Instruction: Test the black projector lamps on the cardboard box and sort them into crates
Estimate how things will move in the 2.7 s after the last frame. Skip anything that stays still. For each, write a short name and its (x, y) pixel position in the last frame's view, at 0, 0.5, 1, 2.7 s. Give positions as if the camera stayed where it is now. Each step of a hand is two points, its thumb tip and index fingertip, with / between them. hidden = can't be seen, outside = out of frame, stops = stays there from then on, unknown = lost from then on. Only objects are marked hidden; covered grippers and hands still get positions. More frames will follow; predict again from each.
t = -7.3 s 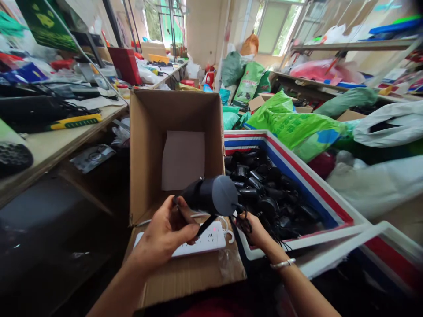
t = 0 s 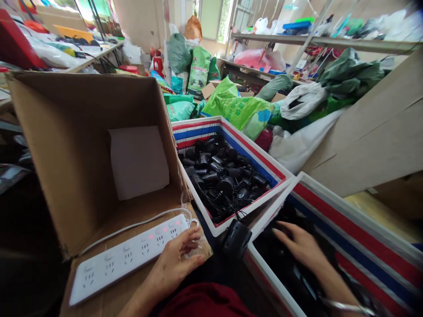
black projector lamp: (236, 239) (233, 246) (206, 223) (140, 204)
left hand: (204, 256)/(200, 229) (223, 275)/(212, 233) (190, 245)/(183, 219) (107, 232)/(100, 222)
right hand: (276, 233)/(274, 228) (244, 237)/(236, 228) (213, 217)/(221, 204) (174, 253)/(170, 245)

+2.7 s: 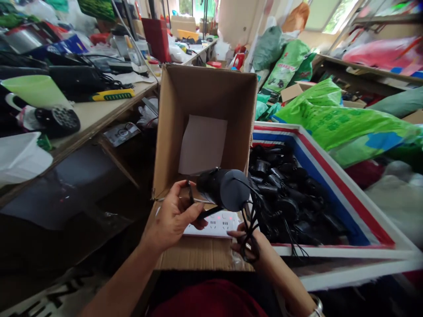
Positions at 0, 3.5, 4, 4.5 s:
black projector lamp: (223, 188) (225, 199) stops
left hand: (205, 201)/(195, 188) (200, 213)/(203, 195) (203, 213)/(205, 198) (212, 221)/(217, 210)

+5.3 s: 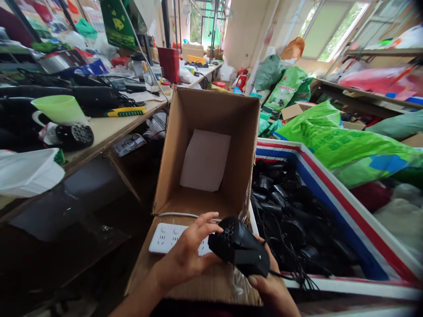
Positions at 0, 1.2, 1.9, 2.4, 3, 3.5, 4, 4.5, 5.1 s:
black projector lamp: (239, 247) outside hidden hidden hidden hidden hidden hidden hidden
black projector lamp: hidden hidden (294, 241) (261, 250) (240, 256) (233, 247) (201, 211) (212, 217) (206, 199)
left hand: (222, 257)/(223, 233) (245, 259)/(239, 236) (234, 247)/(231, 233) (242, 235)/(254, 235) (235, 276)/(229, 236) (215, 257)/(224, 235) (189, 226)/(186, 210) (196, 235)/(187, 213) (192, 222)/(181, 205)
right hand: (253, 277)/(250, 235) outside (329, 208)/(321, 206) outside (260, 266)/(255, 229) (235, 263)/(244, 230) (268, 249)/(273, 251) (229, 269)/(229, 227) outside/(235, 312)

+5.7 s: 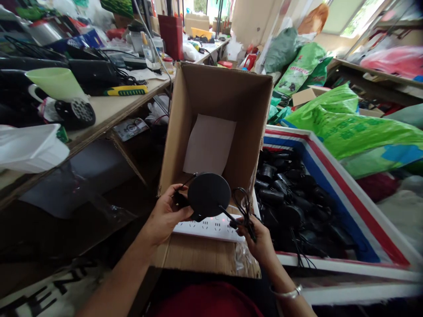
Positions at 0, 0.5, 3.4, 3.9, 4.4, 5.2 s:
black projector lamp: (208, 195) (200, 214) (197, 204) (198, 205) (208, 211) (222, 233)
right hand: (240, 224)/(238, 227) (237, 231)/(229, 227) unknown

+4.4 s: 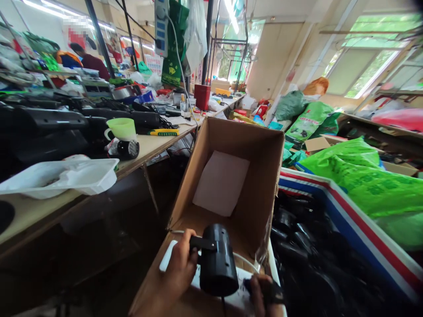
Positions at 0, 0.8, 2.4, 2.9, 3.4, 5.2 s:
black projector lamp: (217, 259) (233, 295) outside outside (290, 314) outside
left hand: (198, 248)/(199, 240) (206, 278)/(222, 266) outside/(248, 278) outside/(261, 269) outside/(256, 255) outside/(265, 289)
right hand: (254, 276)/(252, 282) outside/(247, 287) outside/(257, 310) unknown

